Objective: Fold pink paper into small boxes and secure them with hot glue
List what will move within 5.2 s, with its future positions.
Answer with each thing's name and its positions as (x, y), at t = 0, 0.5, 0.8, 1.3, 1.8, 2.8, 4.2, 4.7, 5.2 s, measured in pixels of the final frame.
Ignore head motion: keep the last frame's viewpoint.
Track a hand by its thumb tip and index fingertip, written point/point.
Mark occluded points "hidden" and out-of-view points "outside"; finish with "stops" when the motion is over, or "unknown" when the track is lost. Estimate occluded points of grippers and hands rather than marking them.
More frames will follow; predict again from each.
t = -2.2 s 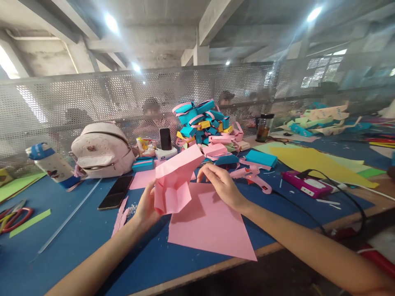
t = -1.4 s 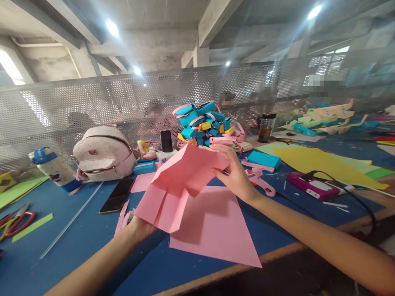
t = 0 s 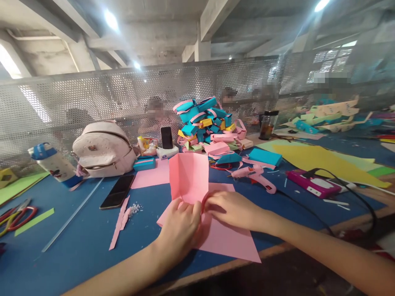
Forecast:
folded pink paper box: (189, 187) (187, 180) (171, 166) (175, 165) (178, 177) (175, 184) (170, 167) (165, 168) (164, 168)
flat pink paper sheet: (219, 228) (210, 228) stops
left hand: (197, 220)/(199, 215) (177, 201)/(182, 205) (162, 178)/(166, 182) (165, 180)/(171, 183) (171, 186)/(175, 189) (166, 185)/(164, 170) (156, 178)/(157, 176) (151, 177)/(152, 173) (150, 176)/(150, 171)
right hand: (209, 210)/(204, 213) (210, 212)/(203, 218) (211, 215)/(204, 219) (192, 177)/(183, 167) (187, 184)/(187, 186) (192, 177)/(193, 175) (190, 191)/(183, 190) (183, 187)/(182, 191) (190, 189)/(183, 190)

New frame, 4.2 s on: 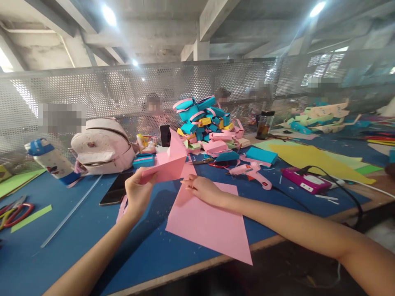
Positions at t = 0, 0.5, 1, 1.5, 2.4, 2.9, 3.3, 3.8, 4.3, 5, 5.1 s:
folded pink paper box: (170, 163) (166, 164) (164, 164) (164, 164) (165, 164) (163, 164) (163, 164) (161, 163) (162, 163) (156, 160) (154, 159)
left hand: (157, 174)/(158, 171) (152, 172)/(153, 169) (151, 171)/(151, 167) (152, 170)/(151, 166) (153, 171)/(151, 167) (152, 170)/(151, 166) (152, 170)/(151, 166) (151, 169)/(149, 164) (151, 169)/(148, 165) (146, 168)/(142, 162) (145, 166)/(140, 162)
right hand: (189, 187)/(183, 187) (182, 183)/(181, 187) (189, 186)/(182, 186) (183, 183)/(182, 185) (186, 190)/(179, 191) (181, 185)/(182, 189) (181, 187)/(180, 191) (177, 176)/(178, 181) (170, 182)/(170, 182) (173, 177)/(176, 179) (173, 176)/(177, 178)

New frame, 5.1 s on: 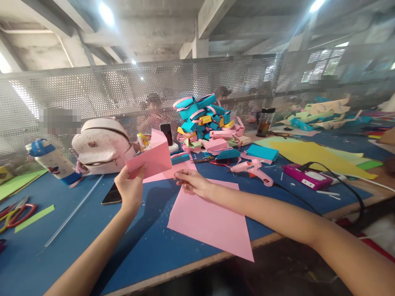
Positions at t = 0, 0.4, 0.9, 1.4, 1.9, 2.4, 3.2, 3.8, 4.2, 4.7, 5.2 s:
folded pink paper box: (155, 158) (155, 158) (155, 159) (156, 160) (161, 159) (173, 162) (175, 167) (175, 165) (182, 178) (178, 171) (172, 166)
left hand: (146, 165)/(141, 160) (145, 165)/(141, 160) (146, 165)/(142, 161) (146, 166)/(143, 162) (149, 168)/(149, 166) (164, 177)/(172, 178) (170, 182)/(175, 174) (157, 196)/(187, 178) (159, 198)/(189, 183) (170, 192)/(183, 178) (165, 186)/(177, 173)
right hand: (174, 174)/(178, 176) (173, 178)/(180, 178) (169, 187)/(168, 184) outside/(151, 272) (149, 238)/(149, 251) (192, 168)/(189, 159) (187, 174)/(187, 174) (192, 174)/(190, 175) (260, 176)/(263, 179) (249, 173)/(246, 171) unknown

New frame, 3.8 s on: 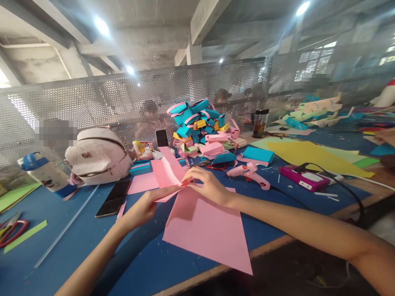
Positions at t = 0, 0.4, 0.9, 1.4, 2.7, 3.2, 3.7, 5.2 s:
folded pink paper box: (169, 174) (177, 188) (172, 180) (166, 175) (169, 179) stops
pink hot glue gun: (248, 172) (248, 172) (245, 169) hidden (202, 170) (202, 168) (200, 164) (198, 155)
left hand: (152, 208)/(181, 188) (154, 210)/(183, 193) (165, 203)/(178, 187) (160, 197)/(171, 183) (160, 196)/(174, 185) (160, 196)/(173, 184) (159, 196)/(173, 185) (158, 198)/(170, 185)
right hand: (186, 183)/(184, 184) (255, 181)/(260, 185) (245, 178)/(243, 176) unknown

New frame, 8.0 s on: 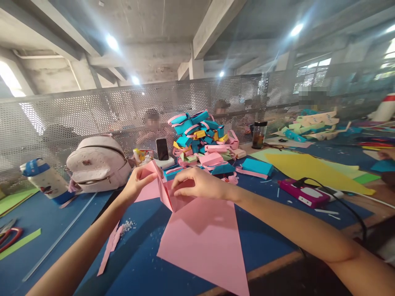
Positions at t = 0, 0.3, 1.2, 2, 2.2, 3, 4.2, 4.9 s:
folded pink paper box: (167, 189) (165, 189) (177, 174) (179, 183) (179, 183) (176, 183) stops
right hand: (174, 193)/(171, 194) (173, 194)/(170, 195) (174, 176)/(175, 177) (172, 189)/(175, 189) (172, 190)/(175, 190) stops

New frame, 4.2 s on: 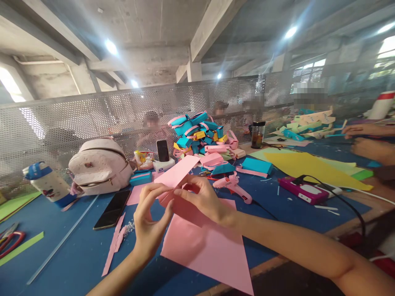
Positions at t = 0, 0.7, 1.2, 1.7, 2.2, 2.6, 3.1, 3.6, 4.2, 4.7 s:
left hand: (172, 200)/(172, 190) (171, 197)/(169, 190) (167, 196)/(165, 195) (167, 197)/(163, 199) (168, 196)/(167, 196) (168, 195)/(166, 199) (168, 195)/(168, 197) (167, 195)/(166, 195) stops

